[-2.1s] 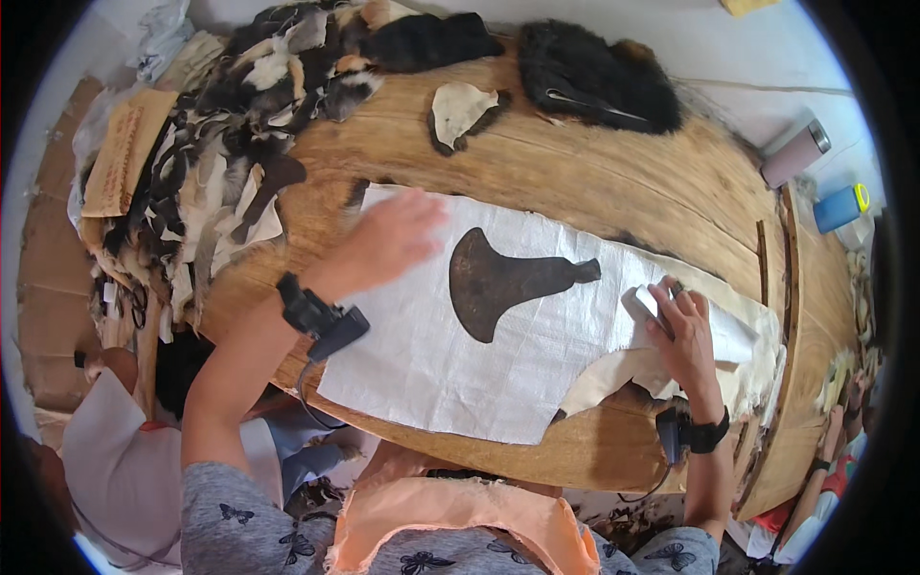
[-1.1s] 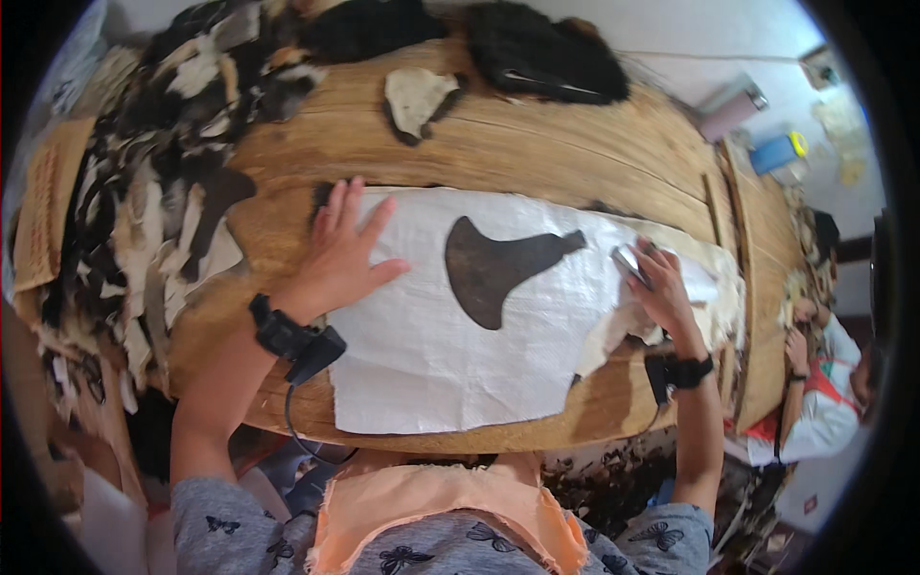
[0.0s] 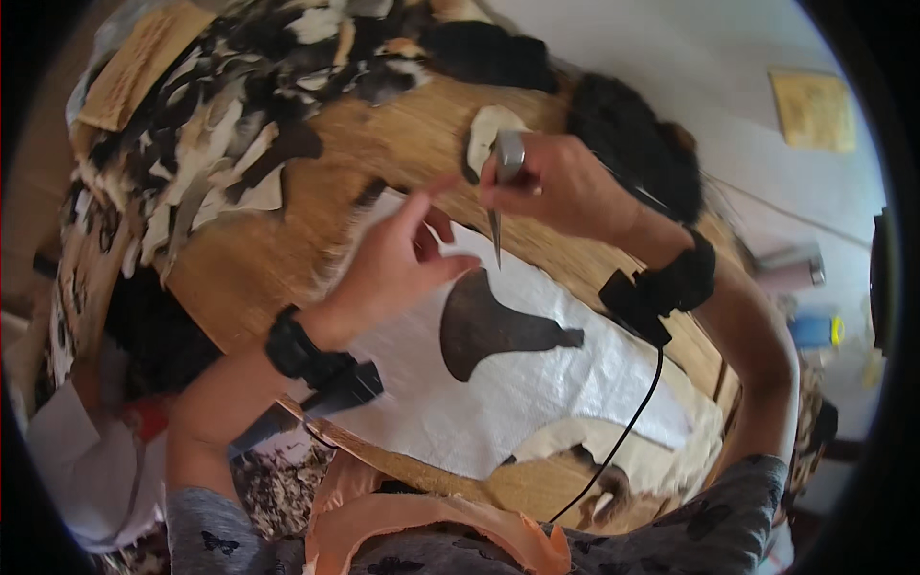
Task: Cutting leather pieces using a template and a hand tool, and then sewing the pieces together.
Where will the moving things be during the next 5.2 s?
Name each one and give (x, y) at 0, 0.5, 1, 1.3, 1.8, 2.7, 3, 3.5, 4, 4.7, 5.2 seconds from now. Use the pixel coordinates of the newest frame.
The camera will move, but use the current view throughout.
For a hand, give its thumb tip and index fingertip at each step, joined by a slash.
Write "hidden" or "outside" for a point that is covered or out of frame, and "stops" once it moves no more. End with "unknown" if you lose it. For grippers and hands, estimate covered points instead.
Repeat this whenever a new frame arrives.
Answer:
silver-handled leather knife: (502, 187) (410, 227) (360, 226) (361, 225) (361, 220) (356, 218) (353, 218) (378, 224) (396, 237) (396, 234) (422, 313)
small dark fur scrap: hidden hidden hidden hidden hidden hidden hidden (393, 191) (400, 194) (457, 196) (296, 250)
left hand: (476, 264)/(453, 188) (485, 267)/(474, 239) (397, 223)/(382, 210) (397, 226)/(384, 207) (396, 219)/(381, 204) (391, 211)/(371, 193) (389, 206)/(369, 194) (412, 220)/(391, 206) (429, 238)/(409, 223) (437, 232)/(408, 215) (458, 306)/(448, 296)
right hand: (492, 191)/(495, 176) (432, 237)/(432, 218) (394, 188)/(388, 185) (389, 191)/(388, 186) (394, 193)/(388, 186) (395, 198)/(393, 190) (398, 195)/(395, 188) (395, 184)/(395, 177) (400, 188)/(401, 178) (467, 203)/(465, 195) (461, 255)/(407, 189)

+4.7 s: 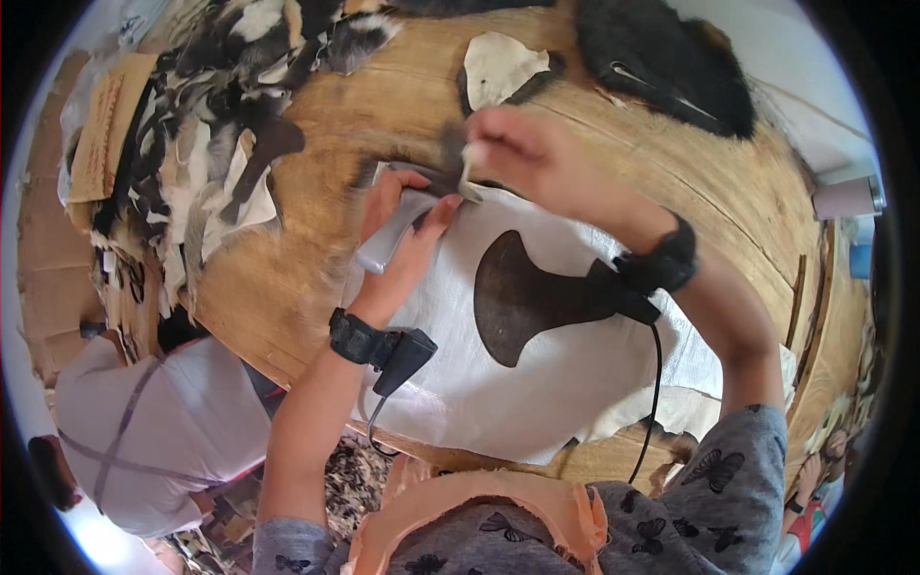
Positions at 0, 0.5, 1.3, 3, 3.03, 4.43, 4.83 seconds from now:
silver-handled leather knife: (407, 214) (447, 305) (641, 382) (668, 349) (667, 347) (767, 382) (776, 401)
dark axe-shaped metal blade: (529, 299) (529, 299) (529, 299) (498, 271) (494, 270) (449, 261) (449, 261)
small dark fur scrap: (460, 158) (228, 330) hidden hidden hidden hidden hidden
left hand: (453, 201)/(417, 188) (488, 290)/(475, 280) (620, 419)/(632, 368) (515, 297)/(525, 245) (513, 296)/(519, 244) (606, 364)/(633, 293) (410, 417)/(423, 343)
right hand: (474, 165)/(471, 154) (421, 299)/(347, 198) (642, 410)/(659, 383) (662, 361)/(675, 319) (662, 360)/(675, 318) (759, 392)/(771, 374) (764, 407)/(773, 404)

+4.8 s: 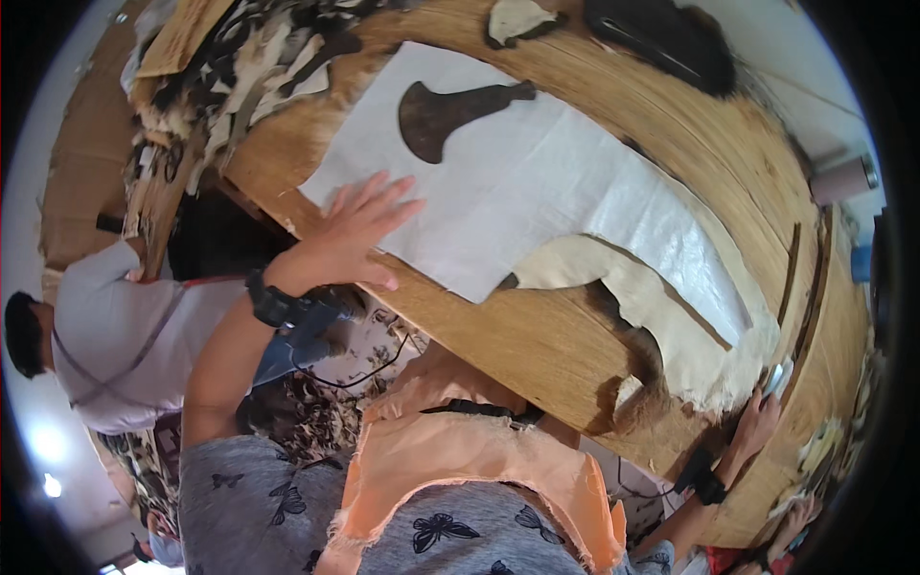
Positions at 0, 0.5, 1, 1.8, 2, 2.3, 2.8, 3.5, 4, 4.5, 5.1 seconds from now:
silver-handled leather knife: (772, 385) (767, 396) (793, 440) (805, 215) (759, 179) (736, 161) (633, 199) (637, 206) (676, 179) (675, 190) (669, 184)
dark axe-shaped metal blade: (448, 114) (448, 114) (448, 114) (448, 114) (448, 114) (464, 109) (465, 110) (419, 100) (414, 108) stops
white pattern template with tan underside: (503, 190) (503, 190) (522, 144) (509, 182) (503, 182) (513, 189) stops
long curved wooden ruler: (815, 302) (815, 302) (846, 341) (706, 129) (671, 120) (669, 114) (684, 126) stops
left hand: (390, 280)/(420, 200) (412, 263)/(442, 240) (416, 119)/(431, 105) (391, 258)/(428, 207) (400, 272)/(431, 218) (450, 129)/(439, 102) (466, 133)/(465, 101) (414, 147)/(427, 102) (398, 304)/(418, 235) (396, 277)/(425, 244) (394, 270)/(429, 237)
right hand: (760, 389)/(769, 391) (757, 397)/(766, 396) (784, 440)/(804, 429) (808, 227)/(801, 183) (761, 190)/(753, 153) (737, 172)/(730, 150) (632, 214)/(610, 178) (644, 222)/(626, 190) (668, 187)/(672, 180) (668, 197)/(679, 192) (666, 194)/(676, 185)

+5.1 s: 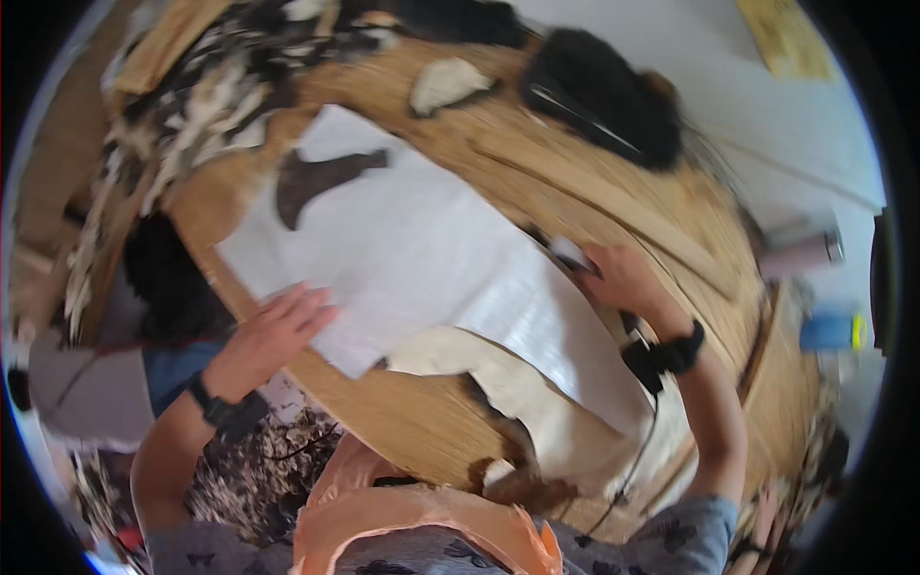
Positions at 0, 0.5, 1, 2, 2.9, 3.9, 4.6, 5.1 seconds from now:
silver-handled leather knife: (584, 264) (600, 262) (599, 260) (600, 269) (599, 269) (689, 286) (619, 301) (607, 296)
white pattern template with tan underside: (407, 254) (407, 254) (407, 254) (434, 224) (372, 164) (360, 163) stops
left hand: (293, 331)/(326, 304) (320, 326)/(345, 298) (313, 329)/(331, 304) (345, 202)/(352, 193) (386, 252)/(388, 222) (611, 385)/(619, 328) (609, 392)/(619, 344) (616, 388)/(621, 347)
right hand: (579, 275)/(592, 266) (597, 277)/(608, 267) (600, 277)/(608, 266) (597, 284)/(590, 244) (589, 284)/(598, 265) (685, 292)/(690, 283) (612, 312)/(610, 298) (604, 306)/(606, 294)

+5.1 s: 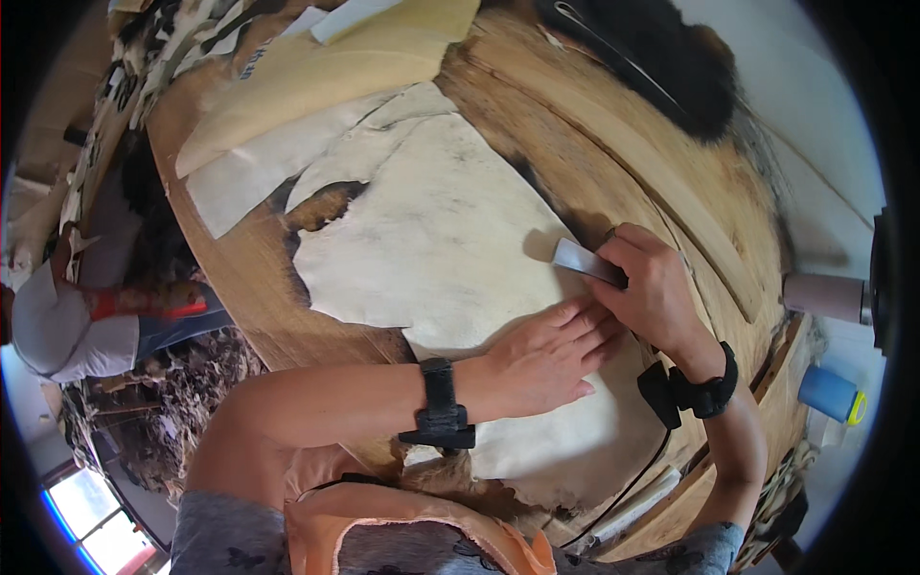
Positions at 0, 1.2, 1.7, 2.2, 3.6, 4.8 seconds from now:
silver-handled leather knife: (605, 269) (543, 208) (435, 168) (419, 154) (641, 321) (777, 283)
left hand: (592, 386)/(609, 336) (590, 380)/(620, 342) (620, 356)/(642, 320) (616, 386)/(645, 345) (336, 253)/(339, 183) (570, 385)/(564, 379)
right hand: (600, 280)/(605, 266) (537, 223)/(546, 215) (437, 182)/(446, 169) (414, 169)/(423, 155) (617, 335)/(640, 328) (762, 274)/(763, 278)

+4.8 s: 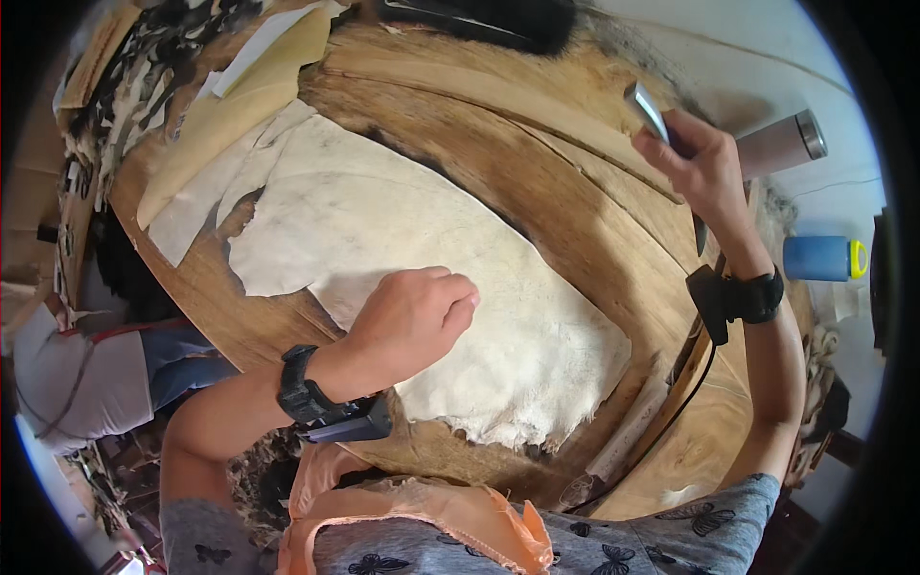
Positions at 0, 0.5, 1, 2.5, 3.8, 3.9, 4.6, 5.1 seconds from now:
silver-handled leather knife: (666, 138) (574, 139) (486, 161) (502, 192) (425, 158) (418, 157) (316, 141) (316, 138)
large cream fur-backed hide piece: (424, 273) (424, 273) (424, 273) (402, 261) (384, 247) (380, 243) (324, 233) (380, 247)
left hand: (471, 304)/(468, 302) (502, 274)/(504, 256) (520, 295)/(505, 246) (484, 263)/(497, 247) (406, 232)/(407, 220) (404, 232)/(406, 217) (353, 235)/(348, 195) (330, 228)/(315, 199)
right hand: (641, 135)/(650, 141) (540, 132)/(512, 145) (444, 178)/(431, 183) (456, 207)/(443, 204) (388, 185)/(377, 182) (377, 186)/(369, 180) (295, 171)/(287, 176) (290, 173)/(283, 179)

